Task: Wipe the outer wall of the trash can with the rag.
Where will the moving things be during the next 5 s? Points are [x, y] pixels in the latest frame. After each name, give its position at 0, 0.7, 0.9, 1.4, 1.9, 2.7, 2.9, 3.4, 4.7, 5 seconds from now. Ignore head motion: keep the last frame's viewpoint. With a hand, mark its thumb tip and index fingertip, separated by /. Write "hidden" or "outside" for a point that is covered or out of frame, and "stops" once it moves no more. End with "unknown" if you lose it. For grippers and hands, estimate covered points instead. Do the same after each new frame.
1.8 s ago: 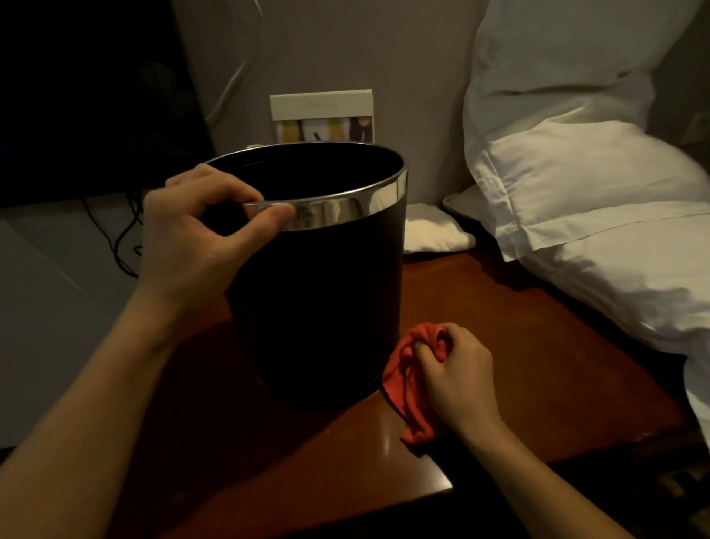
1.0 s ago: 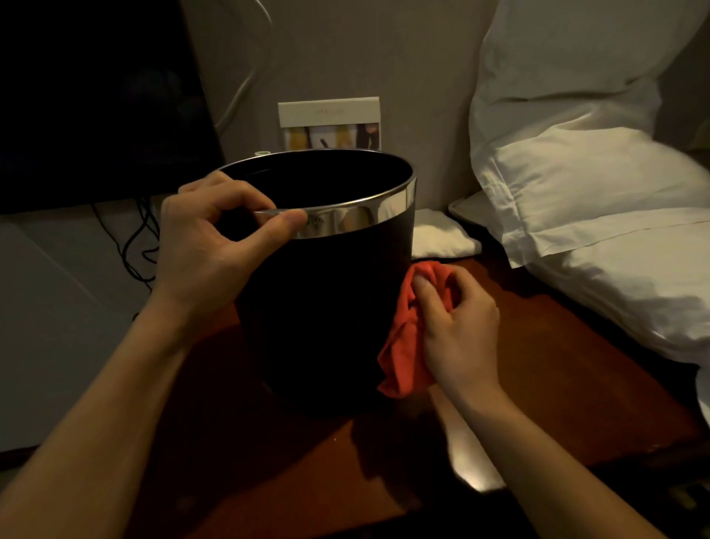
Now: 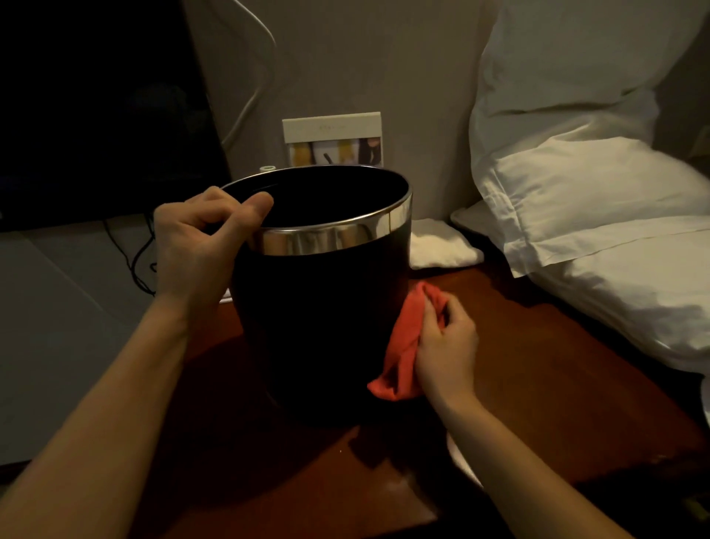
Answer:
red rag: [406, 342] [402, 280] [390, 333] [436, 399] [440, 404] [402, 434] [379, 435] [338, 331] [396, 308] [398, 386]
left hand: [262, 196]/[265, 232] [357, 217]/[356, 217] [334, 222]/[333, 223] [262, 214]/[274, 216] [285, 220]/[287, 234] [303, 218]/[312, 224] [291, 208]/[306, 234] [294, 211]/[306, 236] [256, 193]/[258, 226] [254, 188]/[257, 229]
right hand: [424, 296]/[415, 303] [436, 224]/[429, 241] [422, 283]/[411, 298] [455, 335]/[448, 352] [465, 339]/[457, 360] [376, 400]/[392, 384] [365, 408]/[367, 398] [323, 290]/[341, 278] [377, 275]/[396, 257] [382, 336]/[394, 324]

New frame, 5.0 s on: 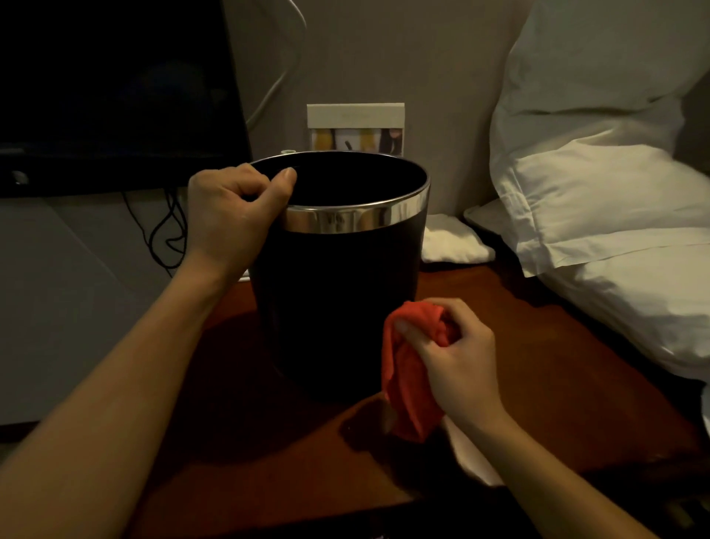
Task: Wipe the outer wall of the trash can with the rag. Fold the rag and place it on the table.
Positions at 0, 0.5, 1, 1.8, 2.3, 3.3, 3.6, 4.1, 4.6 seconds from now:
black trash can with chrome rim: [335, 276] [277, 285] [257, 282] [256, 282] [241, 280] stops
red rag: [410, 369] [416, 368] [387, 386] [388, 408] [380, 407] [428, 389] [435, 383] [442, 381] [416, 391]
left hand: [290, 168]/[287, 209] [168, 157]/[175, 214] [196, 167]/[215, 215] [228, 187]/[218, 207] [202, 226]/[203, 218] [396, 347]/[401, 350] [407, 329]/[405, 335] [404, 344]/[399, 354] [390, 360]/[390, 355]
right hand: [398, 321]/[411, 310] [413, 315]/[417, 315] [387, 331]/[392, 332] [387, 353]/[393, 353] [381, 351]/[387, 350] [452, 329]/[442, 338] [456, 351]/[449, 322] [483, 307]/[480, 333] [482, 322]/[490, 333]

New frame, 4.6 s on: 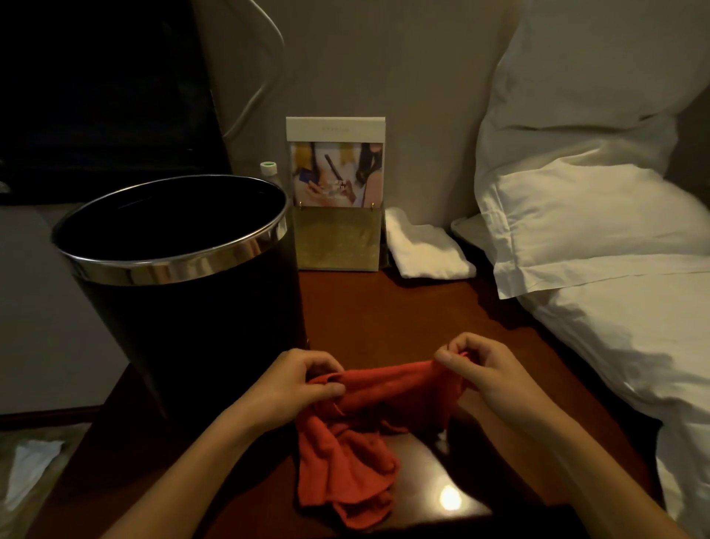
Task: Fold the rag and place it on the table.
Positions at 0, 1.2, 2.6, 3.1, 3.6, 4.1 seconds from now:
red rag: [366, 422] [373, 414] [442, 394] [435, 398] [436, 386] [436, 387]
left hand: [345, 388]/[345, 383] [359, 376]/[354, 366] [404, 328]/[415, 318] [424, 319]/[426, 318] [375, 335]/[377, 323] [370, 328]/[368, 326]
right hand: [436, 356]/[446, 366] [445, 350]/[459, 360] [517, 343]/[525, 352] [492, 339]/[512, 323] [406, 341]/[418, 326] [406, 331]/[407, 332]

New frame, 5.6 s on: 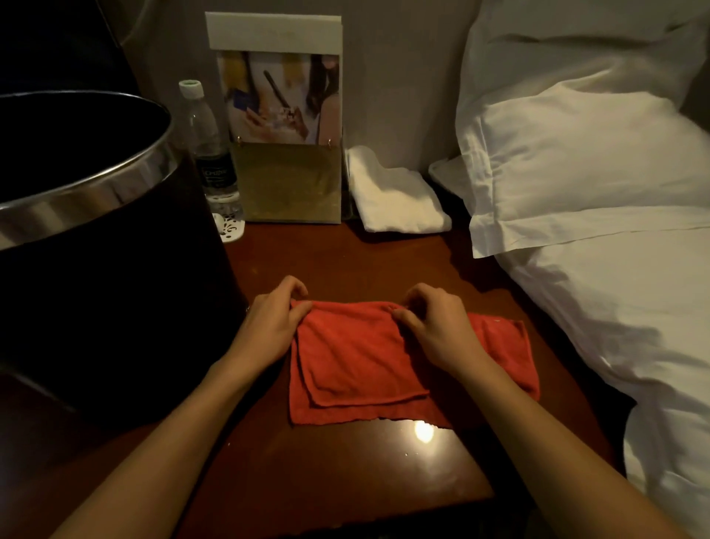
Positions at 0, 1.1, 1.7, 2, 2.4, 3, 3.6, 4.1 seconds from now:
red rag: [399, 361] [402, 367] [455, 361] [491, 370] [479, 367] [481, 360] [497, 371] [506, 367]
left hand: [311, 298]/[308, 293] [299, 310]/[294, 301] [464, 275]/[460, 263] [519, 307]/[517, 293] [460, 301]/[452, 289] [476, 374]/[457, 333] [475, 376]/[451, 331] [383, 370]/[370, 320]
right hand: [395, 308]/[403, 306] [275, 391]/[307, 388] [479, 343]/[479, 356] [542, 363]/[542, 370] [518, 365]/[526, 355] [492, 361]/[498, 338] [484, 365]/[500, 347] [421, 372]/[441, 352]

